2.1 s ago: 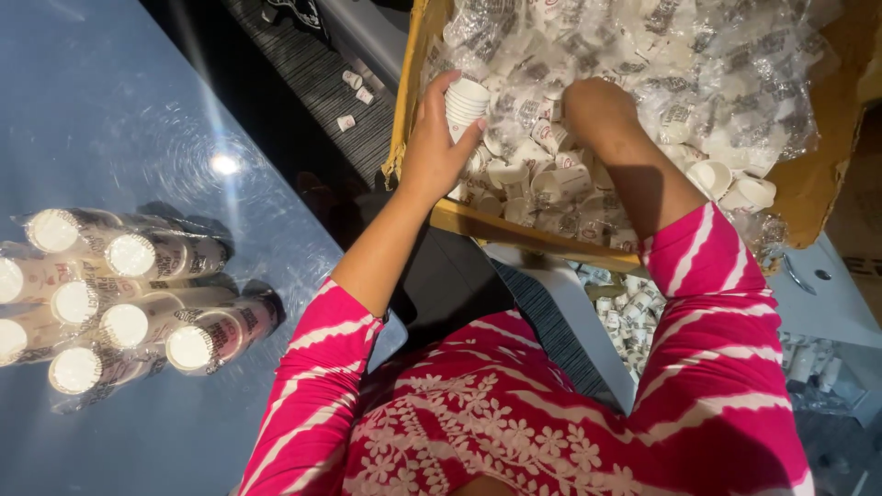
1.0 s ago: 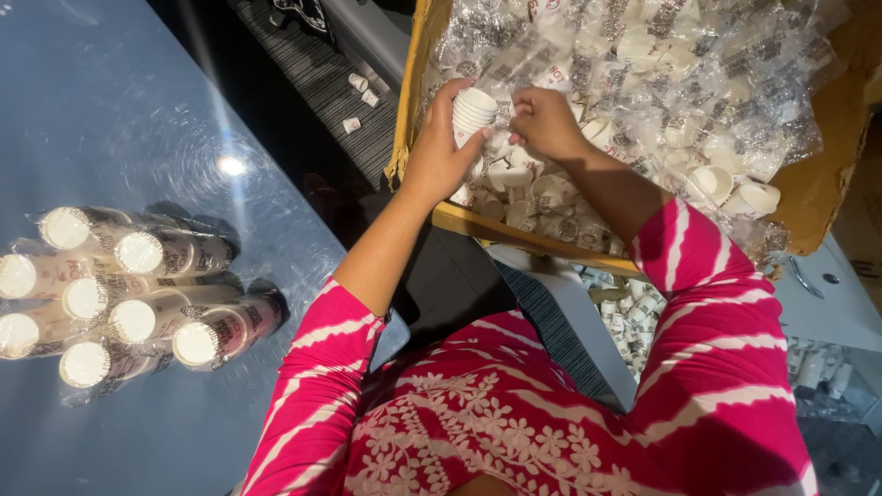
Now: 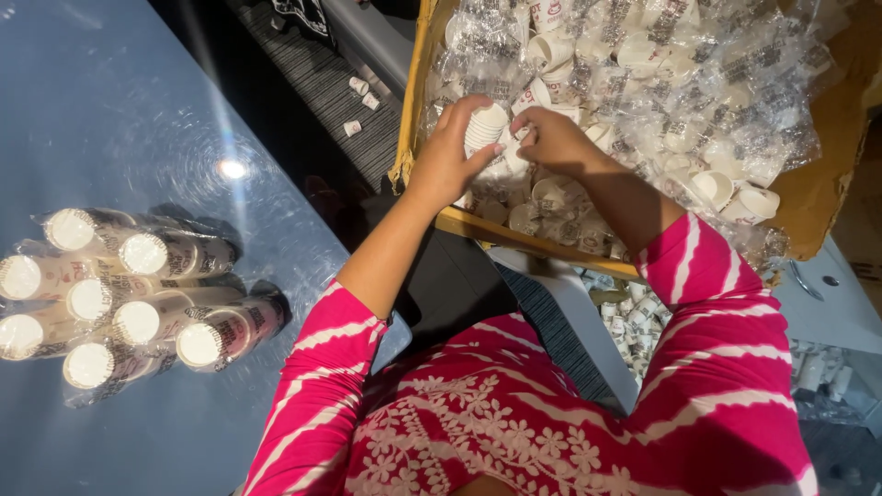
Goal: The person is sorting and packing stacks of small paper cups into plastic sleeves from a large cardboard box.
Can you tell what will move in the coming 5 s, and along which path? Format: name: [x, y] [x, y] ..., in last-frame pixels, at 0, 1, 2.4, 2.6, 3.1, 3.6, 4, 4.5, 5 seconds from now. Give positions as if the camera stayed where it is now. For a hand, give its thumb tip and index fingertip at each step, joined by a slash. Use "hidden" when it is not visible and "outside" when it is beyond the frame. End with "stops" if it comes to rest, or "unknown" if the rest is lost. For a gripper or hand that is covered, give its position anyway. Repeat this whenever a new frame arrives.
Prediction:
tall stack of white paper cups: [484, 131] [485, 131] [487, 130] [489, 136] [500, 141] [498, 137] [493, 135] [496, 135] [504, 138]
small printed paper cup: hidden [537, 75] [498, 75] [504, 100] hidden hidden hidden hidden hidden
small printed paper cup: hidden hidden hidden hidden hidden hidden hidden [553, 116] [536, 77]
left hand: [499, 147]/[487, 99] [505, 158]/[479, 81] [509, 157]/[464, 69] [512, 162]/[474, 71] [516, 173]/[503, 102] [514, 171]/[487, 90] [508, 165]/[496, 93] [509, 168]/[500, 90] [514, 179]/[495, 81]
right hand: [519, 155]/[516, 132] [551, 85]/[543, 84] [518, 94]/[516, 88] [530, 111]/[524, 95] [567, 110]/[560, 109] [533, 109]/[526, 96] [524, 162]/[546, 154] [547, 132]/[557, 106] [540, 98]/[543, 40]

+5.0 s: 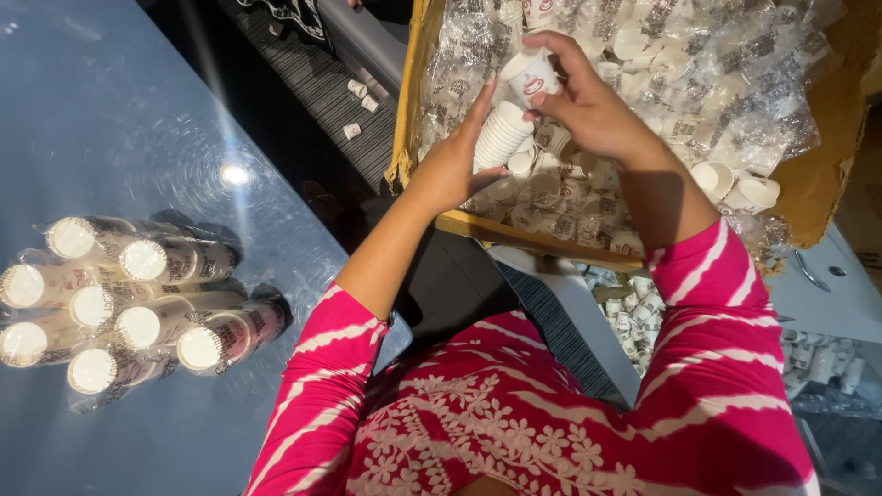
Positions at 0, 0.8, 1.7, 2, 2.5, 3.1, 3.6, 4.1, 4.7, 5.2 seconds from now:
small printed paper cup: hidden [545, 94] [518, 102] [529, 84] hidden hidden hidden hidden hidden hidden
small printed paper cup: hidden hidden hidden hidden [532, 97] [545, 85] [518, 128] [513, 125] hidden hidden
left hand: [512, 179]/[490, 81] [509, 167]/[493, 85] [506, 181]/[497, 88] [510, 180]/[489, 81] [508, 174]/[493, 101] [504, 177]/[496, 86] [507, 196]/[501, 90] [514, 188]/[498, 99] [512, 172]/[489, 94] [512, 169]/[486, 92]
right hand: [535, 96]/[537, 39] [541, 95]/[542, 62] [509, 119]/[513, 71] [522, 99]/[525, 73] [510, 131]/[518, 102] [546, 84]/[551, 48] [513, 124]/[511, 105] [531, 105]/[518, 85] [543, 145]/[544, 109] [554, 105]/[559, 66]

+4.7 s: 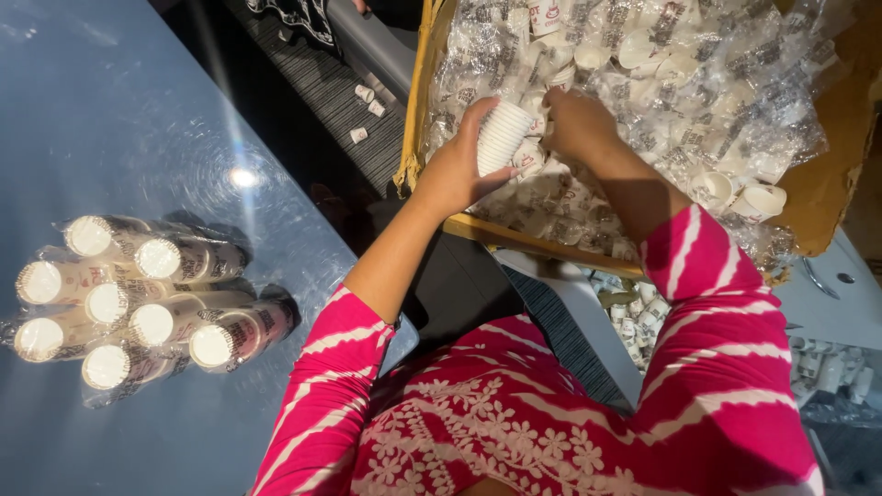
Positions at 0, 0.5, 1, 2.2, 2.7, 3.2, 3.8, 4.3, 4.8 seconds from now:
tall stack of white paper cups: [500, 138] [499, 136] [497, 139] [498, 139] [500, 142] [492, 142] [464, 140] [474, 131] [477, 125]
small printed paper cup: hidden [554, 113] [524, 90] hidden hidden hidden hidden hidden hidden
left hand: [517, 174]/[494, 97] [516, 171]/[491, 94] [511, 172]/[493, 98] [511, 181]/[495, 95] [500, 184]/[498, 98] [513, 185]/[478, 85] [484, 132]/[432, 76] [495, 146]/[450, 81] [498, 152]/[455, 79]
right hand: [548, 147]/[548, 111] [559, 107]/[564, 68] [549, 89]/[534, 69] [519, 192]/[514, 176] [538, 103]/[563, 53] [505, 134]/[489, 86] [515, 145]/[512, 138] [501, 157]/[505, 144] [498, 157]/[488, 142]

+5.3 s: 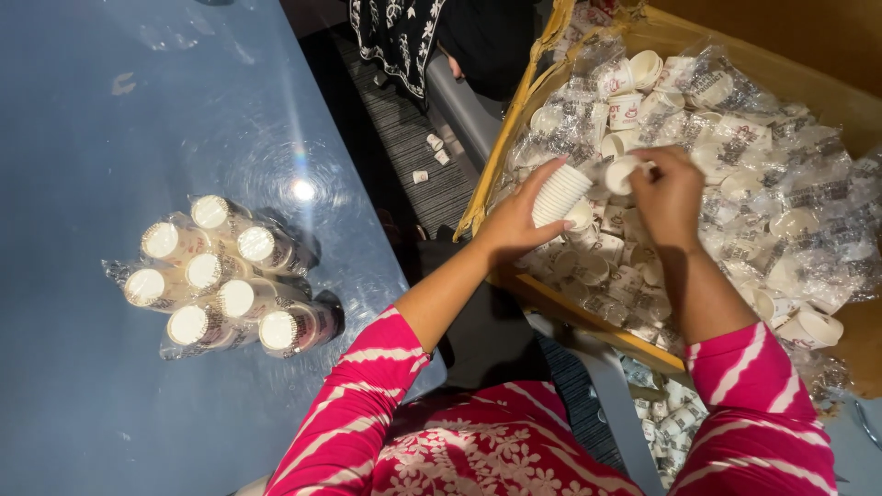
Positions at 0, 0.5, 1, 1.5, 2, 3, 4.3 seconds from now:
tall stack of white paper cups: [557, 198] [581, 206] [552, 194] [638, 146] [650, 138] [456, 246] [428, 277]
clear plastic sleeve: hidden hidden hidden [529, 164] [463, 100] [390, 315] [328, 273]
left hand: [569, 228]/[562, 156] [580, 247]/[587, 169] [559, 197]/[539, 147] [524, 196]/[529, 180] [505, 205]/[485, 147] [381, 299]/[367, 282] [390, 317]/[339, 263]
right hand: [630, 175]/[625, 160] [613, 179]/[613, 166] [541, 242]/[573, 148] [614, 166]/[708, 108] [628, 155]/[730, 110] [429, 290]/[551, 235] [397, 299]/[482, 299]

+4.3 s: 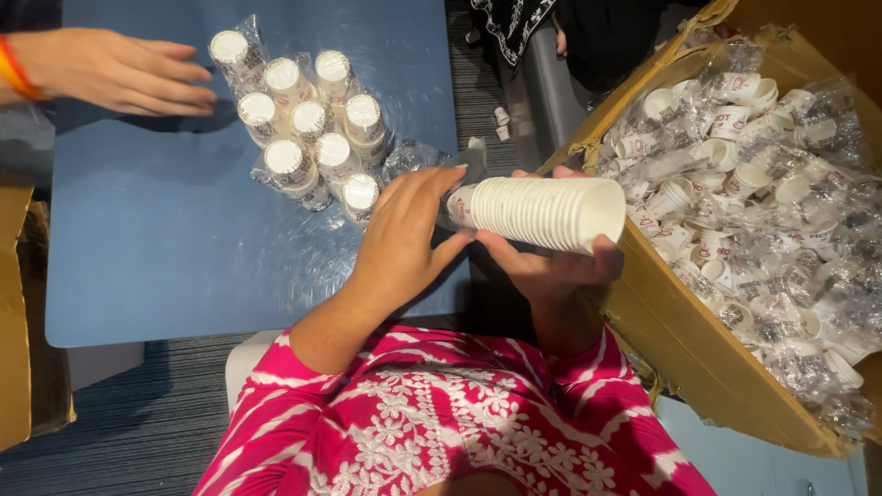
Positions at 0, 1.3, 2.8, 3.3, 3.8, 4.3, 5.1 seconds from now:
tall stack of white paper cups: [537, 211] [453, 220] [437, 266] [451, 281] [478, 249] [133, 157] [224, 137]
clear plastic sleeve: [438, 176] [446, 227] [436, 272] [451, 285] [480, 258] [133, 157] [224, 137]
left hand: [470, 242]/[458, 168] [481, 246]/[455, 179] [439, 230]/[442, 209] [427, 214]/[428, 208] [475, 299]/[493, 254] [177, 185]/[87, 156] [213, 137]/[177, 108]
right hand: [484, 228]/[599, 239] [490, 237]/[483, 214] [449, 212]/[464, 199] [446, 215]/[447, 190] [509, 165]/[487, 174] [481, 145]/[465, 144] [436, 147]/[422, 149]

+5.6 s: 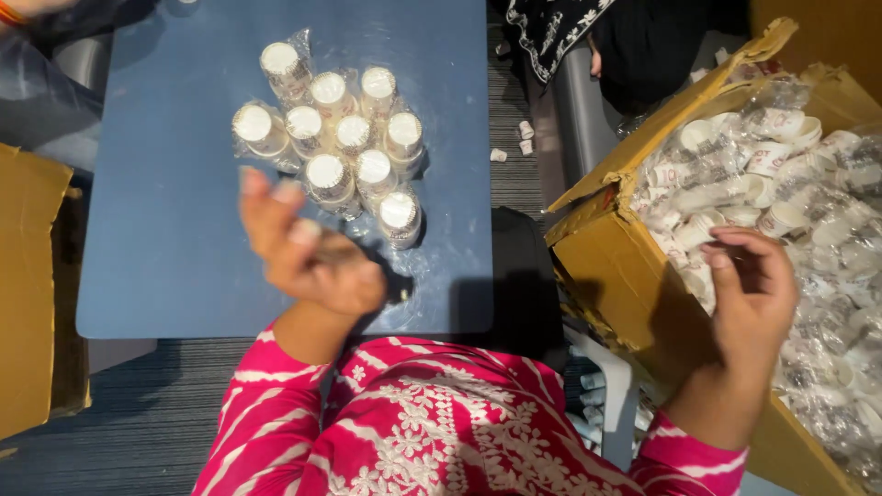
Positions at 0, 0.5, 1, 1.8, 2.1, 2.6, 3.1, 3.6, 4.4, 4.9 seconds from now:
small printed paper cup: hidden hidden hidden hidden hidden hidden hidden [686, 227] [670, 218] hidden
left hand: [370, 261]/[308, 222] [666, 236]/[678, 207] [621, 237]/[622, 230] [652, 237]/[652, 197] [652, 225]/[643, 190] [657, 235]/[661, 183] [653, 226]/[664, 182] [656, 246]/[682, 197] [658, 254]/[678, 182] [651, 246]/[669, 192]
right hand: [700, 251]/[709, 240] [637, 309]/[645, 298] [621, 289]/[622, 283] [671, 224]/[669, 208] [656, 267]/[641, 256] [675, 210]/[679, 202] [631, 242]/[633, 237] [697, 217]/[694, 207] [677, 233]/[675, 219] [641, 254]/[639, 237]

